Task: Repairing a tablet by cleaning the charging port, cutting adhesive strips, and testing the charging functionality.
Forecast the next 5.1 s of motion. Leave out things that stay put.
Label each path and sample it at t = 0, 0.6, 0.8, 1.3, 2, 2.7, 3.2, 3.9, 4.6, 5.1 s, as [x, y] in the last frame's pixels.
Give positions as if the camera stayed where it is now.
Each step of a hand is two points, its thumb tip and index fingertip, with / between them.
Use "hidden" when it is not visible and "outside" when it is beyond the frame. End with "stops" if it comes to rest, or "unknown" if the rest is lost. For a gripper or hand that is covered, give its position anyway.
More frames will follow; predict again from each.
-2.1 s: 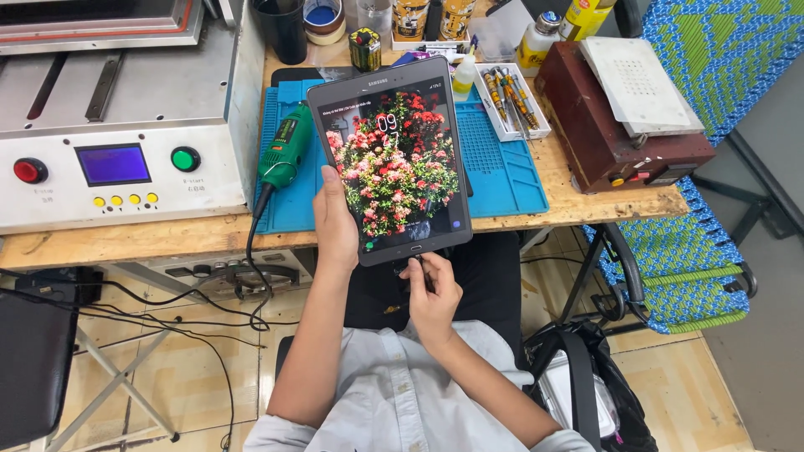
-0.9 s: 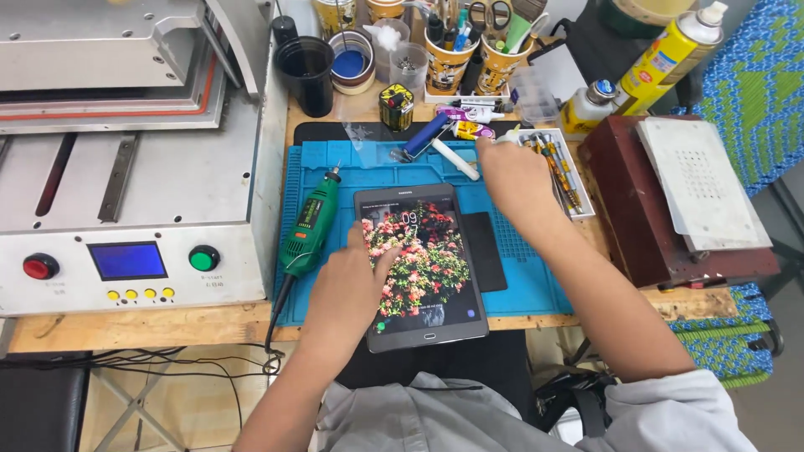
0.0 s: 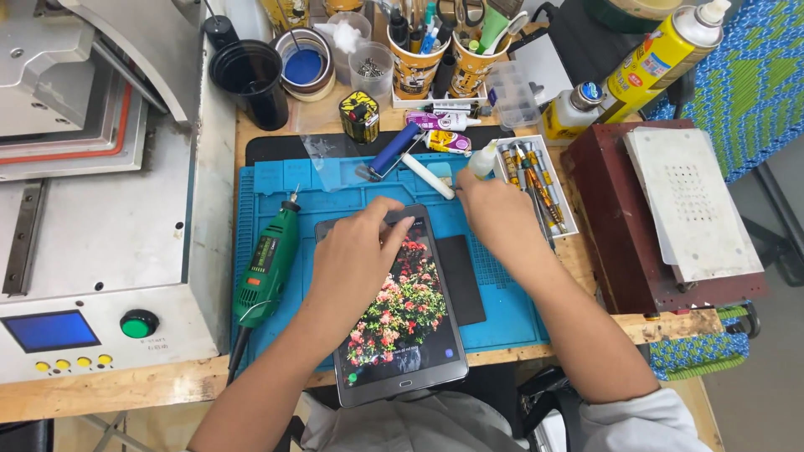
scissors with tan handles: [458, 13] [458, 13] [458, 13] [458, 13] [458, 13] outside [461, 136] [457, 167] [462, 173] [461, 197]
yellow rubber band: [446, 183] [442, 183] [443, 155] [415, 214] [413, 223] [405, 213] [398, 204] [432, 215] [440, 217] [390, 217]
left hand: [407, 217]/[399, 206] [388, 197]/[385, 192] [394, 192]/[389, 204] [416, 202]/[412, 207] [409, 196]/[411, 181] [396, 209]/[404, 189] [393, 204]/[378, 167] [418, 217]/[419, 199] [430, 217]/[440, 209] [374, 217]/[371, 214]
right hand: [466, 194]/[462, 186] [457, 188]/[453, 186] [455, 177]/[452, 174] [428, 216]/[423, 214] [534, 129]/[531, 125] [475, 1]/outside [465, 192]/[495, 179] [444, 206]/[486, 210] [446, 218]/[498, 217] [485, 214]/[485, 201]

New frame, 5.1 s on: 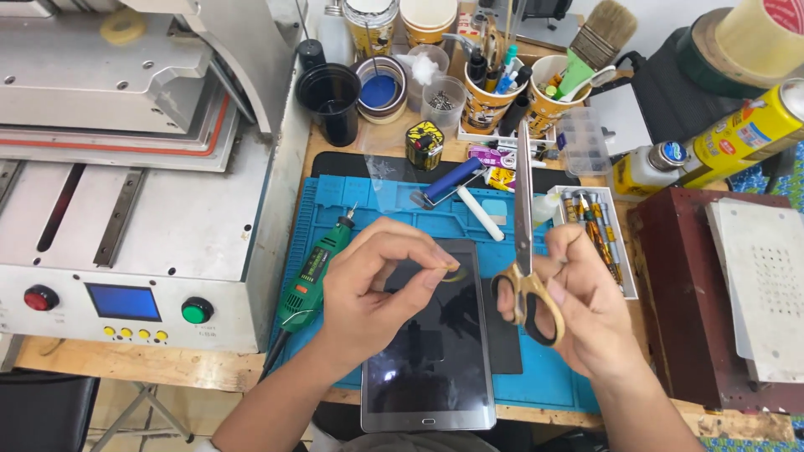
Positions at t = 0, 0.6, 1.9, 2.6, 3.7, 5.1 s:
scissors with tan handles: [525, 257] [464, 313] [465, 318] [479, 299] [517, 237] [534, 332]
yellow rubber band: [454, 271] [375, 277] [371, 299] [411, 270] [379, 212] hidden
left hand: [439, 269]/[435, 265] [388, 267]/[380, 271] [388, 276]/[377, 278] [401, 235]/[404, 236] [367, 206]/[374, 195] [419, 265]/[414, 255]
right hand: [552, 284]/[551, 266] [467, 370]/[451, 308] [464, 367]/[450, 311] [478, 343]/[459, 300] [510, 255]/[497, 237] [584, 392]/[518, 358]

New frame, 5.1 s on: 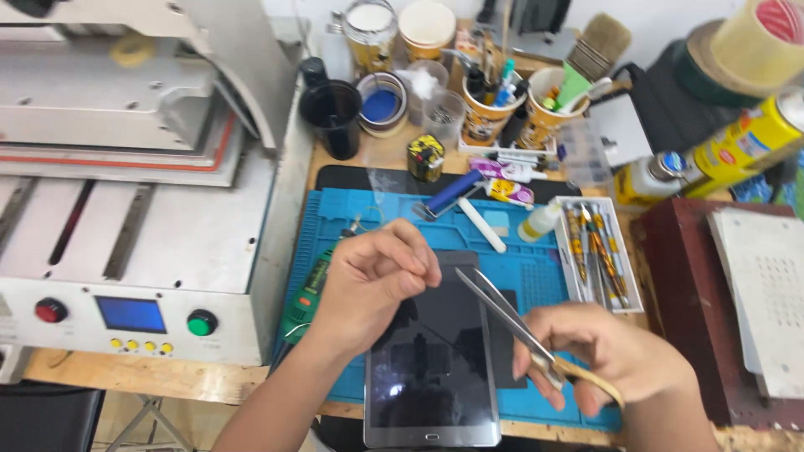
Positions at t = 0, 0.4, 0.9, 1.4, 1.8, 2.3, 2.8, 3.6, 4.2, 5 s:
scissors with tan handles: [538, 349] [510, 379] [513, 381] [513, 376] [515, 371] [520, 364] [513, 332] [520, 277] [524, 277] [529, 314]
left hand: [423, 282]/[418, 272] [416, 326]/[418, 310] [428, 352]/[427, 327] [429, 357]/[429, 332] [433, 351]/[429, 326] [441, 339]/[434, 321] [437, 273]/[431, 269] [415, 226]/[415, 227] [427, 231]/[425, 229] [428, 257]/[428, 257]
right hand: [588, 410]/[524, 374] [557, 430]/[499, 398] [550, 433]/[496, 395] [542, 432]/[494, 389] [540, 429]/[496, 378] [537, 417]/[499, 372] [518, 381]/[498, 345] [510, 305]/[502, 292] [511, 304]/[503, 291] [562, 362]/[509, 338]

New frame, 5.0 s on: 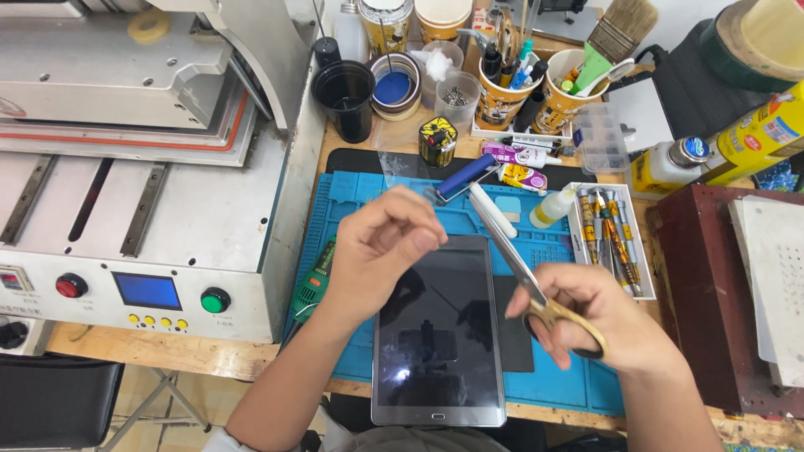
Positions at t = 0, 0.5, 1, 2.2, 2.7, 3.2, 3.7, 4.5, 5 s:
scissors with tan handles: [534, 291] [522, 371] [521, 365] [524, 362] [524, 358] [530, 352] [522, 369] [524, 326] [495, 271]
left hand: [434, 232]/[434, 232] [430, 325]/[426, 302] [428, 335]/[428, 309] [436, 347]/[437, 321] [439, 343]/[440, 317] [443, 336]/[443, 315] [439, 359]/[436, 328] [449, 268]/[445, 265] [407, 188]/[408, 191]
right hand: [566, 337]/[513, 316] [560, 413]/[516, 391] [565, 413]/[510, 384] [537, 413]/[502, 365] [531, 413]/[501, 360] [531, 398]/[514, 353] [545, 423]/[506, 385] [525, 374]/[514, 341] [498, 302]/[497, 260]

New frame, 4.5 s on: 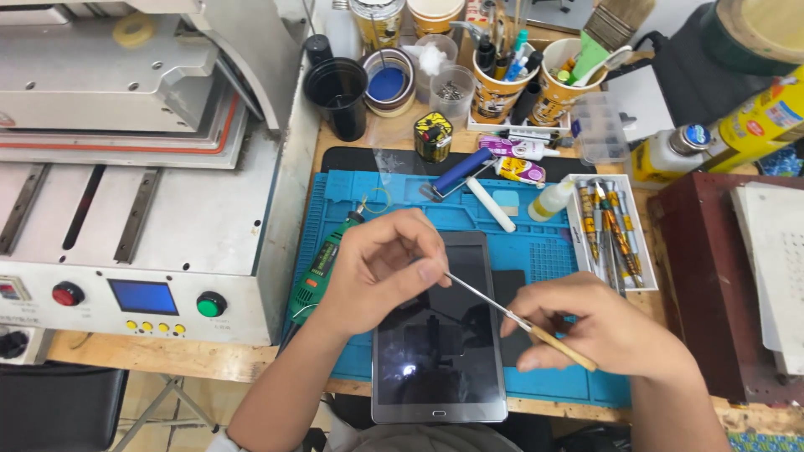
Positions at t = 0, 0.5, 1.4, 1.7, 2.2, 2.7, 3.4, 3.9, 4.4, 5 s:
scissors with tan handles: [520, 321] [491, 265] [383, 164] [404, 182] stops
metal tweezers: [612, 257] [612, 257] [612, 257] [612, 257] [621, 257] [635, 412] [589, 448] [587, 449] outside [584, 390]
left hand: [439, 265]/[436, 262] [397, 184]/[399, 187] [365, 186]/[377, 190] [379, 194]/[390, 198] [499, 396]/[494, 375] [472, 409]/[468, 382] [456, 409]/[452, 377] [454, 411]/[450, 379] [454, 413]/[450, 382] [456, 401]/[453, 370]
right hand: [521, 370]/[510, 337] [495, 296]/[493, 255] [418, 189]/[403, 176] [453, 204]/[458, 190] [619, 279]/[631, 278] [667, 425]/[608, 389] outside/[542, 414] outside/[536, 415] outside/[536, 417] [588, 390]/[552, 374]

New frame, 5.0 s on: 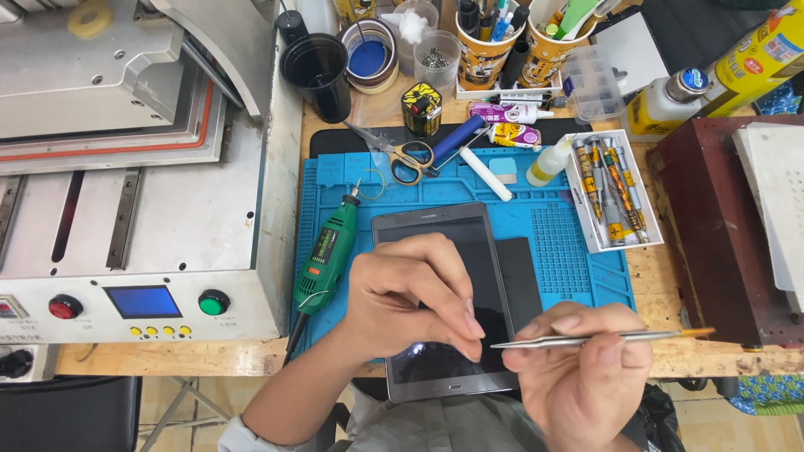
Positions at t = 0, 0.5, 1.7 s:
gray Samsung tablet: [443, 301] [443, 301] [461, 297]
metal tweezers: [601, 339] [679, 350] [732, 381]
left hand: [476, 358]/[469, 327] outside [448, 383]/[453, 376]
right hand: [607, 335]/[568, 325] [685, 335]/[643, 323] [712, 347]/[683, 336]

